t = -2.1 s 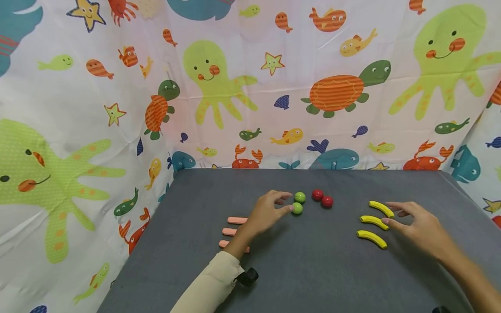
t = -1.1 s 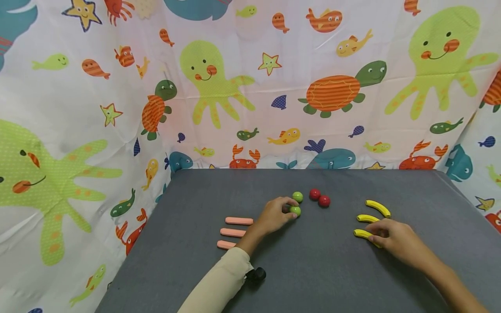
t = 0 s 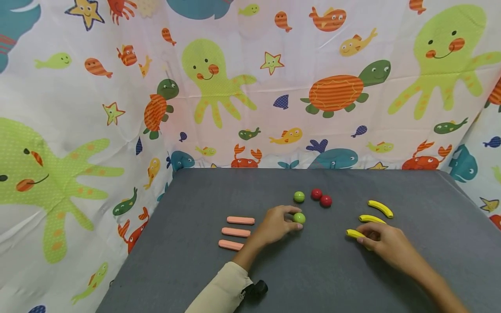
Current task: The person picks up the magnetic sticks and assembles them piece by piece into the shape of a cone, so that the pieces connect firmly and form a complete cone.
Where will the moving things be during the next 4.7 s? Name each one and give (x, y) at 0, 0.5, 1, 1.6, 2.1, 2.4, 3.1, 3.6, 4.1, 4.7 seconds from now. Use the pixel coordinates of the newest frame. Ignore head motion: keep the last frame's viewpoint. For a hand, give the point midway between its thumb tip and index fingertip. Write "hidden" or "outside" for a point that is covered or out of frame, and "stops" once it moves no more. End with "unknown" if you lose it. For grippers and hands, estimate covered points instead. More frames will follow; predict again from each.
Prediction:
green magnetic ball: (299, 218) (307, 228) (312, 229) (314, 231) (314, 232) (314, 232) (314, 231) (319, 234) (321, 237) (318, 243)
curved yellow magnetic stick: (360, 237) (347, 234) (335, 234) (332, 239) (332, 241) (334, 243) (320, 249) (317, 252) (307, 246) (302, 243)
left hand: (304, 218) (312, 227) (317, 226) (317, 229) (315, 231) (313, 237) (320, 252) (314, 251) (301, 237) (297, 230)
right hand: (356, 236) (343, 233) (333, 233) (329, 237) (329, 239) (324, 233) (311, 229) (315, 232) (319, 235) (319, 242)

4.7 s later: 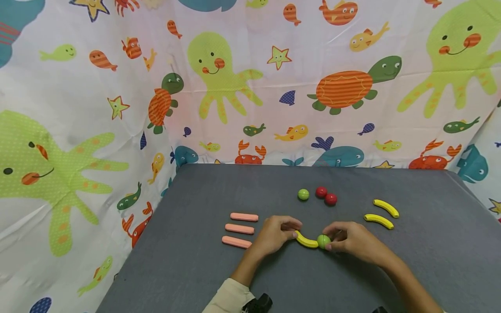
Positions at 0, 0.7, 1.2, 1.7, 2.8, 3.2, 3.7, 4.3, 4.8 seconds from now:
curved yellow magnetic stick: (380, 219) (380, 219) (380, 219) (376, 220) (370, 227) (361, 227) (346, 231) (339, 234) (340, 236)
left hand: (301, 229) (323, 231) (326, 237) (324, 240) (323, 242) (324, 242) (326, 242) (327, 243) (323, 239)
right hand: (324, 241) (342, 221) (365, 216) (370, 218) (365, 222) (358, 220) (343, 223) (337, 225) (338, 226)

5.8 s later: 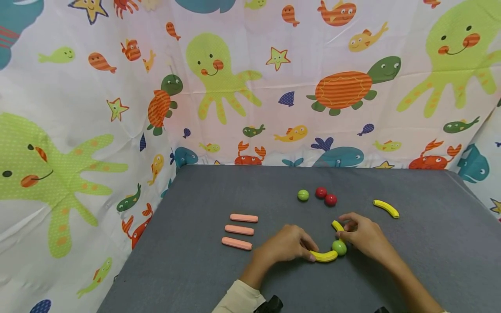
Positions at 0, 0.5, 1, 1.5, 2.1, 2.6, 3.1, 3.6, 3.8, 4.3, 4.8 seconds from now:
green magnetic ball: (303, 195) (303, 195) (303, 195) (303, 195) (303, 195) (303, 195) (303, 194) (304, 199) (304, 200) (300, 201) (302, 209)
curved yellow magnetic stick: (324, 257) (340, 264) (345, 266) stops
left hand: (318, 254) (333, 267) (339, 272) (338, 265) (319, 222) (302, 192) (305, 190) (308, 196) (308, 197) (307, 199) (307, 208)

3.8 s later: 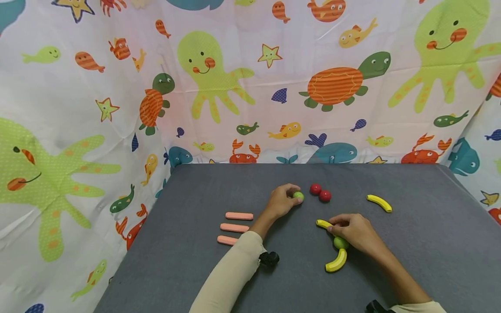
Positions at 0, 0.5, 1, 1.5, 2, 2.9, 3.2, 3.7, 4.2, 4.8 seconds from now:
green magnetic ball: (341, 243) (340, 243) (341, 243) (339, 243) (336, 245) (335, 245) (336, 245) (335, 246) (334, 252) (321, 254)
green magnetic ball: (298, 197) (295, 198) (296, 205) (299, 216) (305, 219) (309, 221) (309, 221) (307, 221) (317, 221) (328, 225)
curved yellow magnetic stick: (338, 263) (338, 263) (338, 263) (333, 263) (329, 265) (329, 264) (329, 263) (331, 263) (319, 263) (302, 250)
curved yellow magnetic stick: (328, 226) (327, 226) (327, 225) (328, 224) (327, 226) (327, 226) (327, 228) (331, 233) (335, 238) (334, 243)
left hand: (302, 194) (301, 196) (301, 205) (304, 216) (309, 218) (310, 218) (317, 238) (326, 265) (314, 260) (299, 240)
right hand: (329, 226) (327, 227) (327, 226) (328, 225) (325, 226) (323, 222) (316, 218) (304, 217) (313, 218) (323, 221)

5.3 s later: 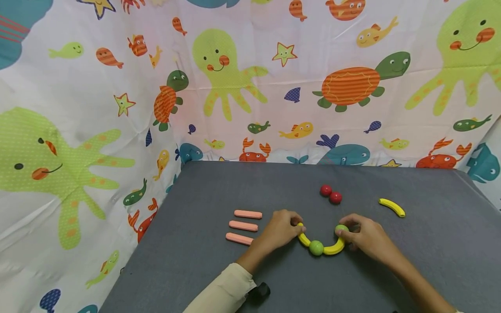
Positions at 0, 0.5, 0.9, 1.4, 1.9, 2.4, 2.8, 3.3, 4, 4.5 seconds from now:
green magnetic ball: (316, 248) (306, 238) (299, 230) (296, 226) stops
green magnetic ball: (341, 231) (338, 234) (333, 235) (329, 237) stops
curved yellow magnetic stick: (303, 237) (298, 224) (297, 216) (297, 213) stops
curved yellow magnetic stick: (335, 249) (325, 246) (315, 242) (310, 240) (316, 242) hidden hidden hidden hidden hidden
curved yellow magnetic stick: (393, 206) (393, 206) (393, 206) (393, 206) (393, 206) (393, 206) (391, 204) (391, 208) (383, 220) (374, 218)
left hand: (306, 224) (302, 215) (301, 209) (303, 204) (327, 225) (334, 232) (334, 234) (332, 235) stops
right hand: (337, 227) (336, 232) (331, 233) (331, 232) (350, 209) (375, 196) (384, 200) (385, 206) (381, 215) (371, 215)

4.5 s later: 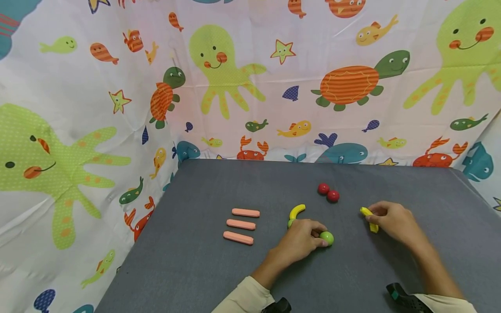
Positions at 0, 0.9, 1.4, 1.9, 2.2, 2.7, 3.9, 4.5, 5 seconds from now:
green magnetic ball: (290, 223) (290, 223) (290, 223) (294, 223) (297, 223) (302, 234) (313, 251) stops
green magnetic ball: (327, 238) (327, 237) (328, 237) (329, 237) (329, 237) (334, 239) (348, 247) stops
curved yellow magnetic stick: (295, 210) (295, 210) (295, 210) (303, 206) (298, 210) (298, 216) (307, 234) stops
curved yellow magnetic stick: hidden hidden hidden (313, 240) (311, 239) (317, 246) (334, 259) stops
curved yellow magnetic stick: (371, 217) (343, 225) (340, 225) (342, 227) (342, 225) (339, 221) (341, 229) stops
left hand: (329, 237) (329, 236) (329, 235) (315, 218) (305, 215) (304, 216) (312, 227) stops
right hand: (368, 214) (340, 218) (338, 219) (340, 220) (337, 218) (336, 219) stops

